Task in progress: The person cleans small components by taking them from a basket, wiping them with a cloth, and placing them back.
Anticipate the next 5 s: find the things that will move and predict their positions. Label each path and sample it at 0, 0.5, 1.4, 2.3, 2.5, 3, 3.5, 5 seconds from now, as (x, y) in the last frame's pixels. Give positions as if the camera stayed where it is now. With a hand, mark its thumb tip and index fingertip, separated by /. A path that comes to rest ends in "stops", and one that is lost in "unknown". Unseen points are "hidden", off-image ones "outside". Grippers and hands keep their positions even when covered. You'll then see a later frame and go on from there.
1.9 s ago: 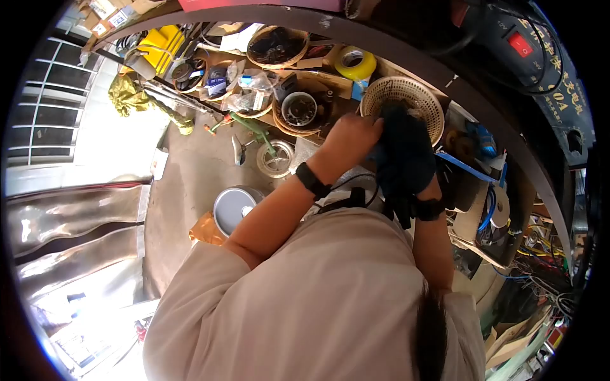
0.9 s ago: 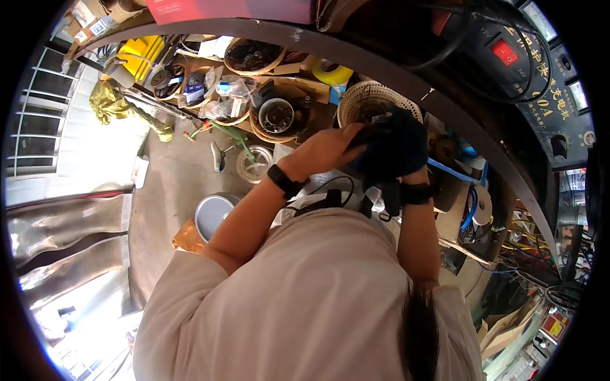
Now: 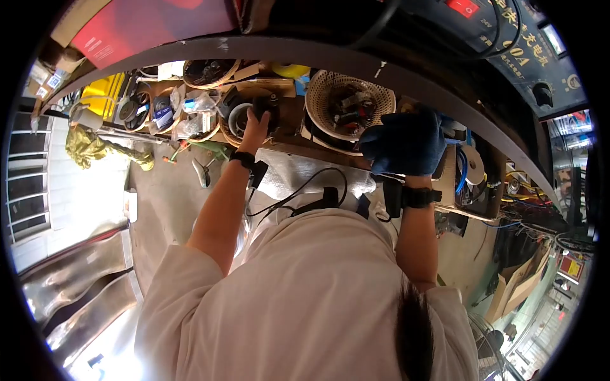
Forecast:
dark blue cloth: (403, 142) (425, 155) (427, 166) (415, 162) (385, 153) (358, 143) (367, 135) (373, 157)
oblong black component: (264, 110) (277, 106) hidden hidden hidden hidden hidden hidden
metal module with red and yellow terminals: hidden hidden hidden hidden hidden hidden (351, 154) (343, 123)
left hand: (266, 113)/(253, 107) (308, 118)/(308, 107) (322, 108)/(333, 103) (330, 86)/(333, 74) (365, 118)/(369, 105) (352, 140)/(354, 118) (348, 163)/(341, 160) (337, 133)/(340, 99)
right hand: (424, 117)/(414, 108) (462, 137)/(445, 124) (450, 142)/(428, 136) (402, 142)/(401, 138) (365, 148)/(368, 135) (336, 137)/(333, 120) (356, 114)/(357, 110) (352, 150)/(346, 130)

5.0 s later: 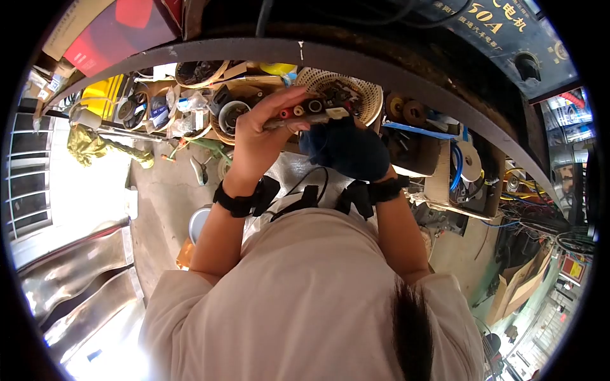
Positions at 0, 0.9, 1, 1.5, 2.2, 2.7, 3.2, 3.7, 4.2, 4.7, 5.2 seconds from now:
dark blue cloth: (346, 149) (339, 155) (340, 156) (363, 143) (366, 153) (361, 164) (367, 155) (366, 152) (360, 158) (350, 149) (364, 117)
metal module with red and yellow terminals: (307, 114) (269, 98) (267, 96) (305, 129) (312, 128) (314, 131) (308, 119) (183, 75) (184, 77) stops
left hand: (302, 124)/(302, 90) (262, 101)/(256, 84) (258, 99)/(256, 85) (291, 135)/(300, 112) (323, 145)/(313, 98) (324, 146)/(318, 101) (313, 128)/(301, 93) (189, 84)/(187, 81) (188, 85)/(181, 77) (304, 105)/(304, 96) (397, 147)/(408, 138)
right hand: (325, 142)/(318, 123) (319, 139)/(310, 138) (320, 139)/(311, 139) (329, 134)/(331, 117) (354, 107)/(344, 113) (337, 120)/(347, 108) (345, 127)/(345, 117) (344, 142)/(345, 128) (347, 143)/(346, 133) (331, 133)/(335, 133) (398, 141)/(378, 123)

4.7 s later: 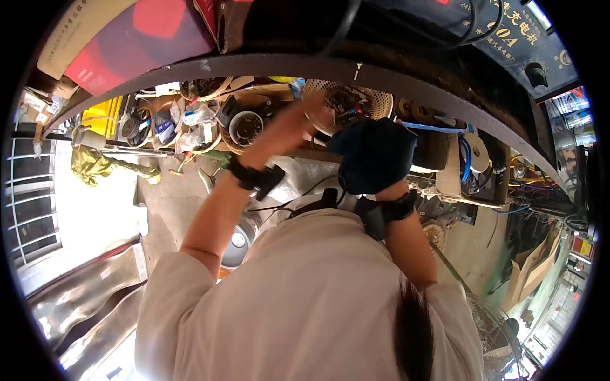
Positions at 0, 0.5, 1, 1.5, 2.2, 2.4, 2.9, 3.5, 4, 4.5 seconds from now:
dark blue cloth: (374, 154) (384, 122) (445, 151) (450, 169) (402, 146) (391, 144) (383, 152) (376, 156) (414, 169) (425, 183)
small dark flat component: hidden hidden hidden hidden hidden (367, 129) (358, 138) (336, 124) hidden hidden
left hand: (326, 113)/(321, 104) (420, 151)/(430, 141) (326, 117)/(325, 107) (324, 113)/(326, 103) (391, 151)/(403, 119) (376, 136)/(374, 109) (370, 139)/(371, 128) (331, 125)/(333, 117) (322, 91)/(324, 83) (319, 79)/(320, 72)
right hand: (354, 140)/(358, 140) (415, 142)/(394, 125) (464, 161)/(456, 147) (460, 164)/(457, 155) (372, 144)/(375, 120) (387, 130)/(373, 116) (360, 146)/(366, 122) (364, 146)/(363, 140) (418, 144)/(408, 148) (412, 165)/(415, 162)

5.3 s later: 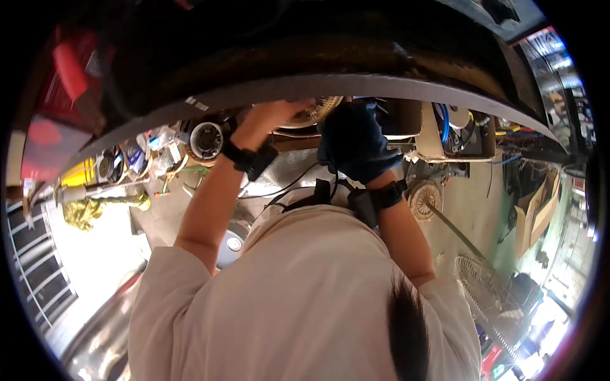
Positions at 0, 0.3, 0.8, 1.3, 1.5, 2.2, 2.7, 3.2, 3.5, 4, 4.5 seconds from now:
dark blue cloth: (356, 141) (331, 145) (317, 136) (324, 138) (318, 146) (313, 142) (314, 145) (300, 148) (312, 139) (406, 128) (392, 137)
small black cylindrical part: hidden (291, 124) (273, 136) (294, 124) (274, 122) (272, 127) (277, 129) (266, 134) (235, 132) (219, 113) hidden
left hand: (306, 98)/(306, 90) (304, 127)/(302, 113) (282, 133)/(279, 122) (298, 138)/(298, 122) (276, 126)/(273, 107) (275, 132)/(272, 132) (275, 132)/(278, 141) (269, 139)/(275, 138) (230, 128)/(233, 123) (227, 118)/(219, 112) (286, 94)/(285, 84)
right hand: (345, 117)/(336, 118) (315, 117)/(304, 115) (293, 120)/(287, 116) (299, 118)/(290, 115) (297, 118)/(287, 119) (287, 120)/(281, 119) (285, 123)/(277, 131) (274, 128)/(268, 135) (292, 136)/(293, 117) (400, 108)/(412, 88) (406, 115)/(413, 97)

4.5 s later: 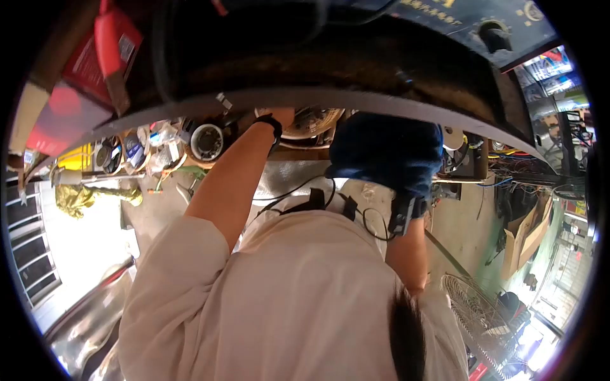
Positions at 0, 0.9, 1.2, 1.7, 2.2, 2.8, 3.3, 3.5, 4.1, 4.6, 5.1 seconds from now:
dark blue cloth: (387, 152) (381, 156) (359, 152) (347, 149) (347, 154) (342, 155) (377, 155) (389, 158) (390, 166) (362, 154) (363, 150)
small dark metal part: hidden hidden (327, 125) (317, 129) (319, 130) (320, 131) (262, 102) hidden hidden hidden hidden
left hand: (288, 105)/(288, 95) (311, 111)/(311, 93) (331, 140)/(334, 107) (324, 137)/(317, 121) (332, 138)/(317, 121) (317, 138)/(320, 125) (267, 108)/(264, 99) (274, 110)/(275, 101) (283, 122)/(288, 117) (338, 128)/(339, 122) (337, 142)/(335, 136)
right hand: (402, 132)/(409, 117) (356, 143)/(360, 135) (332, 149)/(328, 119) (321, 144)/(323, 117) (318, 146)/(315, 129) (316, 148)/(317, 130) (356, 135)/(361, 136) (368, 133)/(370, 136) (373, 142)/(374, 143) (339, 145)/(342, 135) (340, 141)/(348, 126)

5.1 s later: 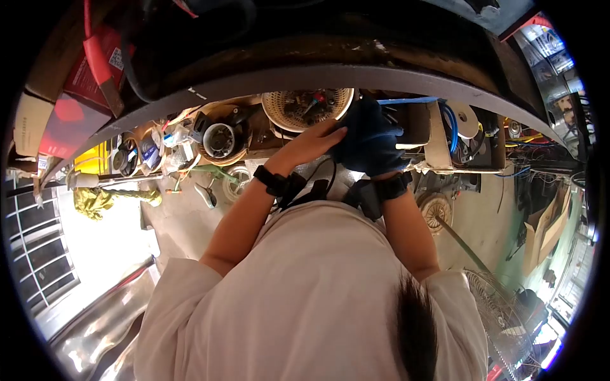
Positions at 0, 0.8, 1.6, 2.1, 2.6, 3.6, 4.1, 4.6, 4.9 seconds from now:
dark blue cloth: (368, 139) (358, 138) (349, 144) (354, 145) (373, 139) (390, 144) (359, 146) (355, 151) (334, 152)
small part with white tip: (327, 118) (321, 122) (327, 128) (328, 133) (288, 103) hidden hidden hidden hidden
small black part with metal tab: hidden hidden hidden hidden hidden hidden (323, 124) (321, 130) (280, 128)
left hand: (342, 132)/(341, 127) (333, 133)/(337, 110) (318, 130)/(327, 125) (330, 129)/(327, 122) (295, 107)/(289, 95) (283, 88)/(282, 77) (334, 128)/(333, 116) (327, 135)/(329, 117) (301, 131)/(291, 116)
right hand: (344, 131)/(351, 115) (327, 135)/(327, 111) (314, 140)/(320, 120) (334, 134)/(327, 113) (355, 134)/(358, 113) (370, 134)/(367, 113) (327, 134)/(330, 107) (327, 134)/(323, 110) (312, 148)/(309, 134)

